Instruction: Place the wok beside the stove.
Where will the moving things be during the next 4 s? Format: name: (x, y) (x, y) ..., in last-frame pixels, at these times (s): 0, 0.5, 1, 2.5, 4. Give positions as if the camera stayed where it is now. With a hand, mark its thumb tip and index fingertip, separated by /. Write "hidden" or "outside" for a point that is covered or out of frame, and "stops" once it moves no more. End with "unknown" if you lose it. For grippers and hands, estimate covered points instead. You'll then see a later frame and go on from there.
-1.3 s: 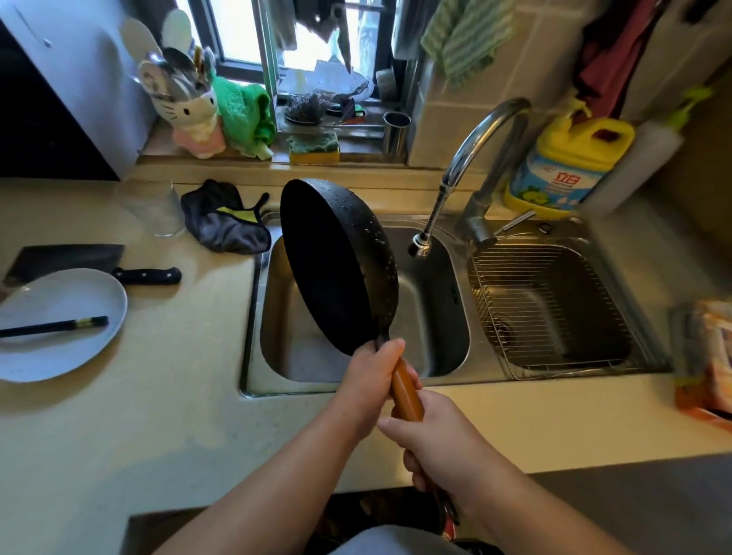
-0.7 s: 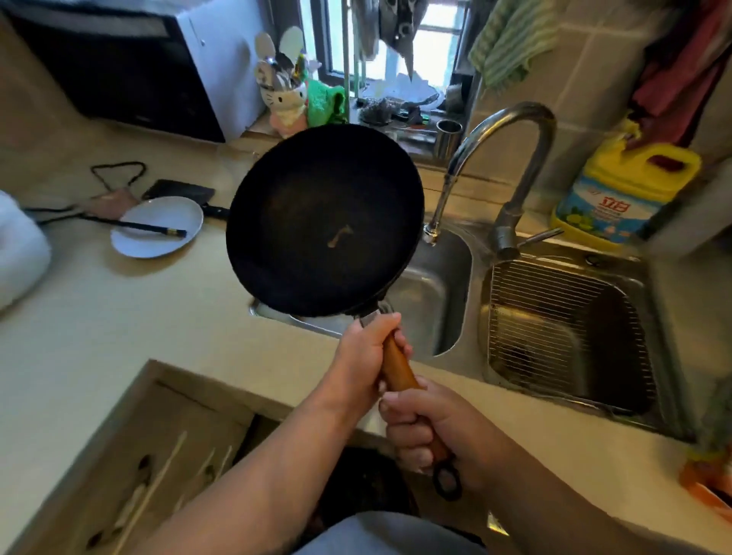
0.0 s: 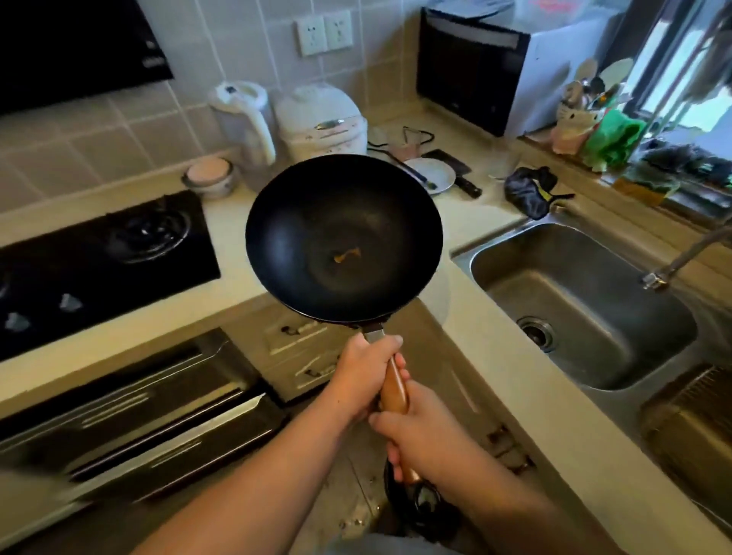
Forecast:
black wok with wooden handle: (344, 241) (10, 367) outside outside outside
left hand: (400, 339)/(402, 354) (135, 456)/(152, 452) outside outside outside
right hand: (373, 420)/(371, 412) outside outside outside outside

